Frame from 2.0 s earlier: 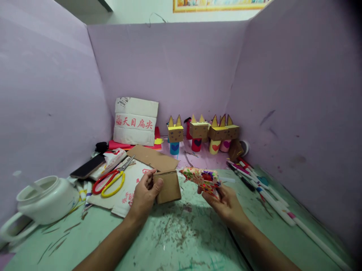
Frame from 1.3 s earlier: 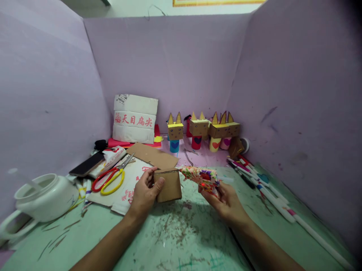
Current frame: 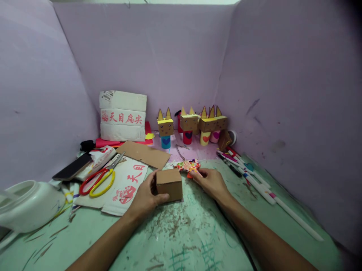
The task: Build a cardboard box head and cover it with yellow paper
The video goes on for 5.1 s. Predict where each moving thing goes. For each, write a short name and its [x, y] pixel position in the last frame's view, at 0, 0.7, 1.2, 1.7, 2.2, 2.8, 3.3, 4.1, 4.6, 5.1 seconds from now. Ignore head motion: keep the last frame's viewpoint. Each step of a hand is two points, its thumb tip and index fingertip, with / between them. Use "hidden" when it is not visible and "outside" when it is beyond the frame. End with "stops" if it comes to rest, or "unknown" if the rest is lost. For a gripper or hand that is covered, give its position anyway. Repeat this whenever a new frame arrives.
small brown cardboard box: [169, 185] [173, 187] [178, 193] [182, 196] [183, 196] [182, 194] [183, 194] [183, 194] [183, 194] [135, 158]
left hand: [170, 195]/[164, 171] [163, 202]/[176, 156] [170, 200]/[167, 167] [172, 209]/[176, 182] [172, 206]/[177, 182] [174, 203]/[176, 179] [176, 205]/[178, 179] [176, 206]/[178, 180] [176, 207]/[178, 181] [133, 169]/[128, 157]
right hand: [190, 171]/[197, 182] [172, 200]/[162, 183] [190, 205]/[186, 182] [189, 208]/[182, 181] [189, 209]/[182, 182] [188, 205]/[181, 178] [188, 204]/[182, 179] [188, 205]/[183, 179] [188, 206]/[182, 179] [186, 199]/[178, 173]

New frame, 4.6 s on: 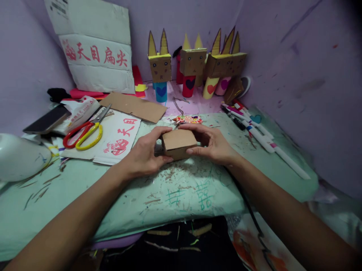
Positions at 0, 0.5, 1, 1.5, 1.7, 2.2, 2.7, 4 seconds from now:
small brown cardboard box: [179, 144] [109, 94] [127, 110] [134, 112] [142, 119] [159, 127] [167, 136] [170, 140]
left hand: [171, 157]/[174, 131] [108, 110]/[99, 93] [120, 118]/[113, 102] [124, 120]/[118, 106] [131, 124]/[128, 109] [150, 129]/[149, 121] [155, 138]/[156, 124] [171, 161]/[155, 122]
right hand: [184, 154]/[179, 129] [183, 147]/[174, 123] outside/[99, 242] [141, 204]/[132, 186] [173, 163]/[161, 162] [183, 134]/[180, 110] [178, 153]/[173, 111] [178, 156]/[175, 114]

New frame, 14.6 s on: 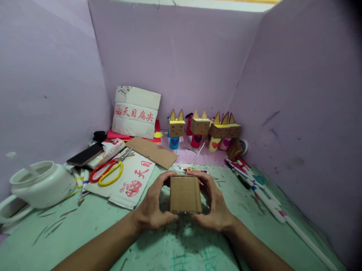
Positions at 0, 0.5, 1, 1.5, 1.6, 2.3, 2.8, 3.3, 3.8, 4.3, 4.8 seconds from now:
small brown cardboard box: [185, 194] [185, 194] [186, 196] [186, 192] [187, 191] [187, 191] [186, 192] [186, 192] [184, 192] [172, 181] [167, 176]
colorful patterned hot glue gun: [196, 171] [196, 171] [196, 171] [196, 171] [196, 171] [196, 171] [196, 171] [196, 171] [196, 171] [196, 171] [206, 172]
left hand: [176, 214]/[175, 175] [179, 216]/[176, 175] [179, 218]/[175, 176] [180, 212]/[176, 174] [181, 212]/[176, 175] [180, 212]/[176, 176] [180, 212]/[176, 176] [184, 213]/[176, 175] [181, 211]/[174, 174] [170, 198]/[162, 166] [166, 190]/[157, 161]
right hand: [191, 213]/[192, 176] [190, 213]/[192, 177] [191, 215]/[192, 178] [186, 209]/[192, 174] [186, 208]/[192, 175] [188, 208]/[192, 174] [188, 210]/[192, 175] [189, 211]/[192, 176] [185, 210]/[189, 176] [212, 169]/[214, 178] [204, 178]/[208, 184]

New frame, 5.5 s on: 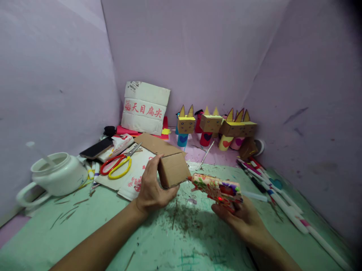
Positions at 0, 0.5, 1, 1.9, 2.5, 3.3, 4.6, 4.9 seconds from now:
colorful patterned hot glue gun: [218, 190] [212, 195] [216, 191] [219, 190] [218, 191] [228, 187] [219, 193] [216, 196]
right hand: [212, 203]/[206, 200] [208, 208]/[199, 193] [210, 203]/[201, 188] [211, 202]/[202, 186] [209, 205]/[201, 188] [212, 198]/[206, 191] [208, 205]/[198, 192] [207, 206]/[197, 193]

